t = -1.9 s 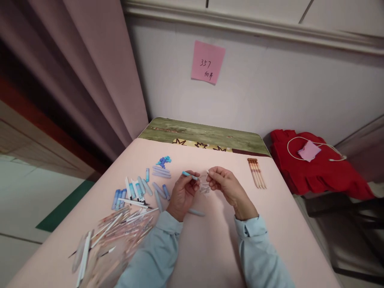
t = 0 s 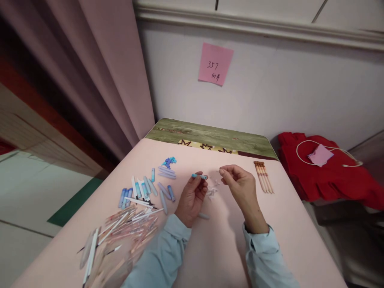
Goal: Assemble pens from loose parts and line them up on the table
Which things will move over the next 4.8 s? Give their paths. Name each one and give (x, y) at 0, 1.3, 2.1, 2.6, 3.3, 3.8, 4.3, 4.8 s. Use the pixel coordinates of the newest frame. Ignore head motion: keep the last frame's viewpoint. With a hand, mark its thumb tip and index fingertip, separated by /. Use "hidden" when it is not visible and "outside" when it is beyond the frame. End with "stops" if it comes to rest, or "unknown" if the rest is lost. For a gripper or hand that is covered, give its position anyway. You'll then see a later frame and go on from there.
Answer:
short blue gradient pen barrel: (199, 176) (213, 171) (212, 175) (210, 169) (203, 178) (202, 175) (197, 174) (187, 172)
left hand: (201, 176)/(201, 174) (205, 177)/(205, 174) (210, 181)/(208, 177) (202, 175)/(204, 174) (207, 181)/(202, 167) (205, 181)/(202, 172) (202, 178)/(193, 167) (188, 168)/(184, 168)
right hand: (219, 171)/(219, 172) (221, 170)/(221, 169) (219, 169)/(220, 172) (216, 171)/(218, 170) (203, 178)/(201, 178) (202, 179)/(200, 181) (203, 177)/(200, 180) (206, 177)/(205, 179)

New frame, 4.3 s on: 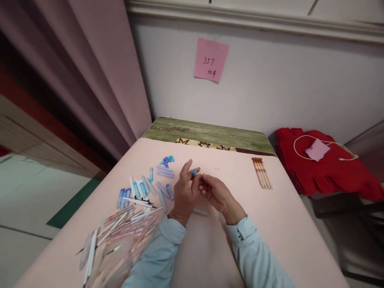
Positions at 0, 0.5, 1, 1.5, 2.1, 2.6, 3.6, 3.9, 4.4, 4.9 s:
short blue gradient pen barrel: (194, 172) (184, 171) (200, 178) (197, 175) (195, 174) (197, 176) (199, 172) (201, 173) (203, 174) (190, 169)
small white pen clicker piece: hidden (201, 175) (215, 177) (211, 175) (209, 173) (208, 174) (211, 172) (208, 173) (207, 174) hidden
left hand: (199, 176)/(191, 165) (185, 166)/(182, 166) (204, 180)/(203, 178) (200, 177)/(196, 167) (192, 174)/(194, 171) (193, 174)/(194, 172) (194, 174)/(195, 171) (196, 173)/(195, 171) (199, 175)/(199, 172) (185, 171)/(187, 170)
right hand: (200, 174)/(198, 178) (204, 175)/(203, 176) (217, 177)/(217, 179) (215, 176)/(213, 175) (211, 172)/(213, 175) (210, 174)/(212, 172) (215, 168)/(215, 173) (212, 172)/(212, 177) (206, 173)/(211, 178) (224, 177)/(224, 179)

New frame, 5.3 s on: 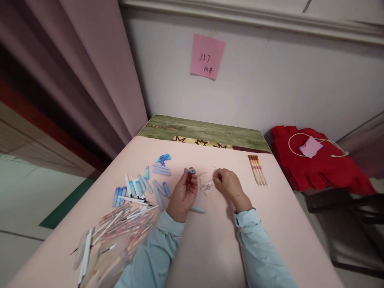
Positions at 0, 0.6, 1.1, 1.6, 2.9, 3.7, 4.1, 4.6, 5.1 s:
pale blue tapered pen barrel: (197, 210) (197, 210) (197, 210) (197, 210) (208, 175) (206, 174) (205, 173) (203, 175) (209, 174)
tiny translucent pen part: (214, 175) (207, 167) (199, 170) (198, 172) hidden hidden hidden hidden hidden
right hand: (217, 178)/(215, 179) (209, 167)/(209, 165) (203, 173)/(199, 173) (201, 174)/(197, 174) (207, 175)/(208, 175) (207, 176)/(206, 176) (204, 175)/(207, 173) (201, 175)/(205, 177) (208, 176)/(211, 177)

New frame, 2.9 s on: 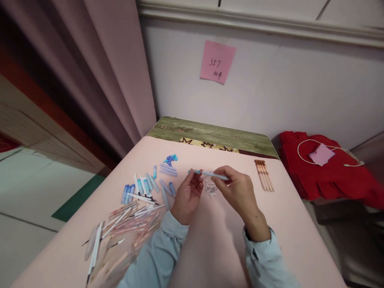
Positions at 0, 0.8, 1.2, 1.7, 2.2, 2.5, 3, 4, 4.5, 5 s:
short blue gradient pen barrel: (197, 172) (193, 171) (193, 169) (192, 169) (193, 174) (198, 178) (199, 183) (196, 178) (194, 175) (194, 176)
pale blue tapered pen barrel: (216, 176) (214, 175) (213, 174) (211, 175) (217, 175) (191, 190) (197, 192) (199, 191) (200, 190) (199, 187)
white pen refill: (143, 198) (143, 198) (143, 198) (143, 198) (143, 198) (143, 198) (143, 198) (195, 155) (202, 171) (195, 167)
left hand: (193, 170)/(196, 171) (199, 171)/(198, 172) (198, 169)/(199, 170) (195, 170)/(196, 170) (194, 173)/(195, 174) (198, 173)/(201, 178) (201, 176)/(205, 176) unknown
right hand: (215, 177)/(215, 176) (214, 177)/(213, 177) (211, 176)/(215, 175) (208, 175)/(212, 178) (215, 177)/(219, 178) (198, 193)/(199, 194) (159, 198)/(159, 199) (190, 159)/(189, 157) (203, 172)/(201, 175) (211, 185)/(210, 185)

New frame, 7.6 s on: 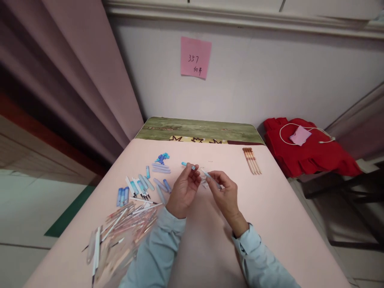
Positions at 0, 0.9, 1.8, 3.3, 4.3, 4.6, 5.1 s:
pale blue tapered pen barrel: (212, 181) (210, 181) (209, 178) (205, 177) (201, 177) (203, 175) (205, 177)

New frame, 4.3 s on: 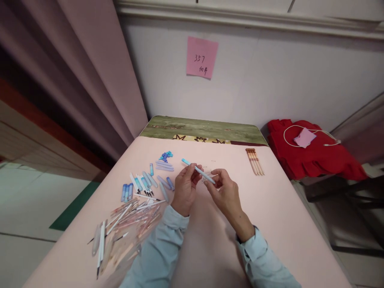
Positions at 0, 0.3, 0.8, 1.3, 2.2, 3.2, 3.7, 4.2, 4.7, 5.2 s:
short blue gradient pen barrel: (188, 164) (191, 163) (191, 164) (191, 163) (195, 165) (200, 164) (198, 165) (201, 165) (198, 174) (199, 180)
pale blue tapered pen barrel: (205, 175) (207, 174) (209, 175) (206, 175) (207, 179) (208, 178) (208, 180) (207, 182) (207, 187) (205, 200)
left hand: (195, 164)/(196, 166) (198, 165)/(199, 166) (199, 165)/(200, 167) (198, 165)/(200, 167) (197, 165)/(199, 166) (206, 171)/(209, 174) (205, 170)/(206, 173) (208, 171)/(210, 177) (198, 167)/(199, 167) (200, 169)/(202, 171)
right hand: (207, 180)/(211, 177) (210, 178)/(212, 182) (209, 178)/(212, 177) (208, 177)/(209, 180) (206, 182)/(207, 183) (207, 179)/(205, 185) (205, 181)/(208, 184) (205, 183)/(207, 189) (205, 192)/(208, 192) (200, 189)/(202, 194)

